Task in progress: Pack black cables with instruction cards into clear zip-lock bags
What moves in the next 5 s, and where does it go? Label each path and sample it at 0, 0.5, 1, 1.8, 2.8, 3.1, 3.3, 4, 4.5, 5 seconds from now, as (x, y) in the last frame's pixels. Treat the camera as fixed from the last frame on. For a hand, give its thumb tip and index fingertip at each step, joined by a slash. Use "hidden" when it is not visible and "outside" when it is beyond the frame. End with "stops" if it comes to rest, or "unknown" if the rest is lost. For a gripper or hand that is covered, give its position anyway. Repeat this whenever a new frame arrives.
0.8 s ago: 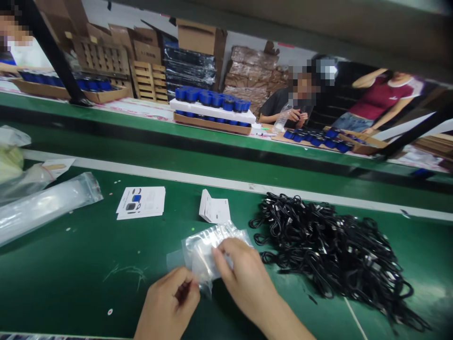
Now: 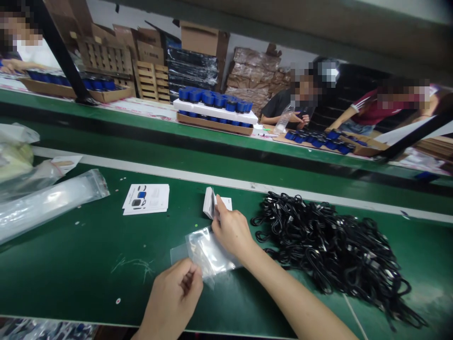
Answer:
clear zip-lock bag: (191, 260) (177, 236) (181, 242) (184, 249) (190, 256) (189, 275) (202, 256) (198, 244) stops
folded white instruction card: (216, 204) (199, 262) (201, 268) (201, 271) (200, 264) (190, 278) (201, 259) (199, 245) stops
coiled black cable: hidden hidden hidden hidden hidden hidden hidden (322, 272) (292, 267) (343, 284)
left hand: (201, 269)/(191, 292) (181, 240)/(183, 248) (192, 256)/(192, 271) (200, 275)/(199, 295) (211, 283)/(215, 292) unknown
right hand: (219, 217)/(216, 197) (212, 275)/(210, 273) (219, 283)/(211, 285) (217, 277)/(207, 276) (221, 269)/(214, 260) (203, 273)/(209, 283) (211, 282)/(207, 272) (315, 268)/(317, 272) (295, 267)/(282, 260) (350, 288)/(330, 272)

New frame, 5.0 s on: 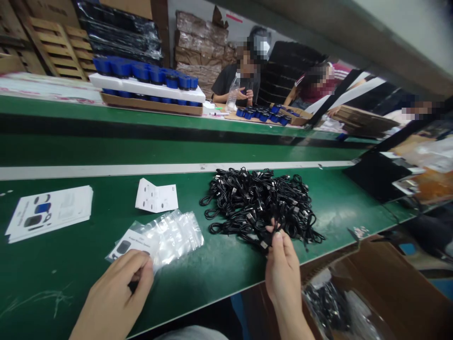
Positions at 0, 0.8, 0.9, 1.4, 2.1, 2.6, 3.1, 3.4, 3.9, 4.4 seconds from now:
clear zip-lock bag: (131, 248) (127, 249) (132, 249) (136, 252) (143, 262) (129, 296) (138, 296) (139, 295) (150, 293) (148, 299)
folded white instruction card: (132, 247) (127, 247) (131, 247) (134, 250) (141, 260) (125, 300) (137, 300) (138, 301) (150, 303) (146, 319)
coiled black cable: (273, 235) (164, 277) (160, 276) (159, 272) (144, 263) (122, 300) (138, 298) (138, 299) (151, 302) (145, 318)
left hand: (151, 264)/(151, 272) (143, 272)/(146, 281) (143, 278)/(149, 283) (141, 281)/(151, 284) (149, 296)/(162, 304) (145, 288)/(144, 288) (128, 276)/(135, 283) (128, 279)/(133, 288) (147, 273)/(155, 280) (135, 292)/(151, 294)
right hand: (277, 237)/(266, 229) (169, 270)/(170, 297) (165, 266)/(169, 292) (163, 255)/(167, 270) (163, 267)/(167, 260) (146, 283)/(146, 277) (166, 267)/(169, 283) (163, 271)/(163, 285) (160, 268)/(161, 283) (151, 289)/(149, 301)

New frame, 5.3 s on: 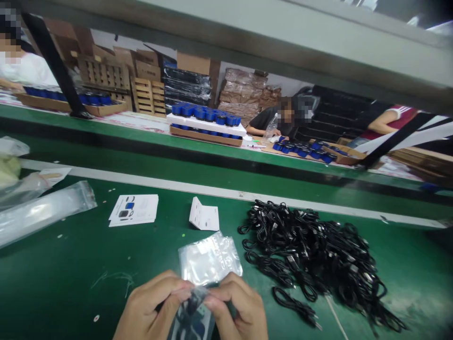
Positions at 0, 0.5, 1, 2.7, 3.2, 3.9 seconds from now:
clear zip-lock bag: (193, 316) outside hidden hidden hidden hidden
folded white instruction card: (193, 322) outside hidden hidden hidden hidden
coiled black cable: (192, 317) outside hidden hidden hidden hidden
clear zip-lock bag: hidden (205, 263) (205, 263) (200, 269) (194, 270) (175, 277)
left hand: (188, 285)/(195, 300) outside outside/(154, 324) (206, 291)/(204, 295) (204, 297)/(207, 290) (193, 295)/(192, 310)

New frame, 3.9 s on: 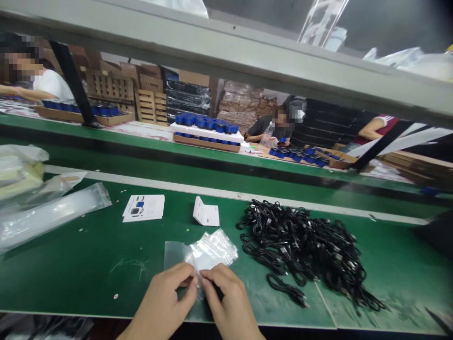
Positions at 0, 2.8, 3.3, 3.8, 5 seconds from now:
clear zip-lock bag: (182, 262) hidden hidden (178, 215) (187, 254)
folded white instruction card: (206, 213) (206, 211) (200, 239) (191, 275) (195, 262)
right hand: (206, 280)/(196, 280) (203, 206)/(205, 211) unknown

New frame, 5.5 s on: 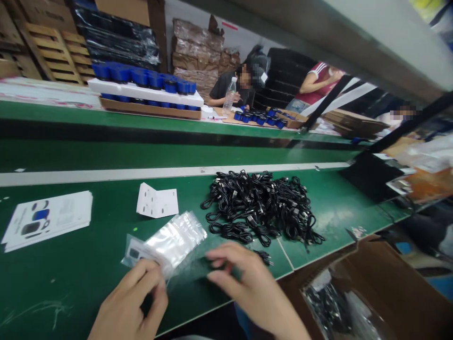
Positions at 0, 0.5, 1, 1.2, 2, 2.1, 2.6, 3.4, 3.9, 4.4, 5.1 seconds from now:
clear zip-lock bag: (145, 257) (145, 252) (144, 246) (148, 245) (152, 265) (145, 275) (146, 310) (154, 304) (162, 305) (166, 304) (166, 311)
folded white instruction card: (147, 257) (146, 252) (145, 245) (148, 243) (150, 265) (144, 277) (144, 315) (153, 310) (162, 312) (165, 319) (165, 318)
coiled black cable: (259, 257) (198, 285) (178, 269) (178, 275) (152, 267) (148, 281) (139, 305) (146, 309) (157, 312) (161, 319) (159, 317)
left hand: (162, 278)/(163, 290) (165, 268)/(165, 287) (154, 273)/(154, 288) (156, 274)/(157, 288) (159, 300)/(167, 307) (159, 304)/(170, 308) (156, 298)/(153, 301) (143, 283)/(143, 295) (150, 275)/(159, 286) (157, 302)/(174, 292) (160, 288)/(164, 297)
right hand: (211, 270)/(206, 255) (211, 287)/(206, 285) (195, 271)/(186, 265) (191, 280)/(181, 276) (175, 270)/(177, 259) (169, 272)/(168, 269) (159, 289)/(161, 280) (181, 270)/(180, 281) (168, 276)/(168, 292) (173, 297)/(164, 307) (176, 281)/(175, 301)

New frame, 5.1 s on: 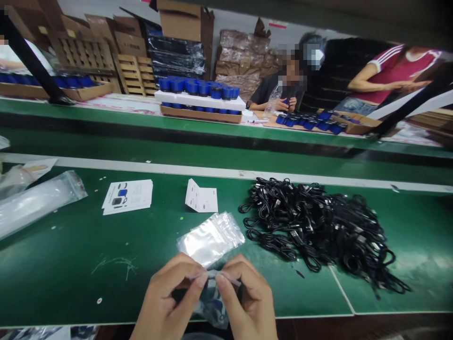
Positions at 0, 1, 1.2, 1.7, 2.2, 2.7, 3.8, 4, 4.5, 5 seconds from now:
clear zip-lock bag: (212, 298) outside outside hidden hidden hidden hidden hidden hidden hidden
folded white instruction card: (212, 304) outside outside hidden hidden hidden hidden hidden hidden hidden
coiled black cable: (211, 301) outside outside hidden hidden hidden hidden hidden hidden hidden
stack of clear zip-lock bags: (211, 240) (211, 240) (211, 240) (211, 240) (211, 243) (199, 254) (201, 253) (201, 250) stops
clear zip-lock bag: hidden hidden hidden hidden hidden hidden hidden (200, 250) (198, 272) (173, 257)
left hand: (206, 275)/(209, 284) outside outside outside (208, 274)/(200, 227) (185, 246)/(187, 218) (186, 239)/(186, 245) (179, 234)/(186, 231) (176, 236)/(183, 238) (166, 235)/(170, 244)
right hand: (221, 274)/(220, 293) (190, 304)/(185, 292) (189, 303)/(185, 293) unknown

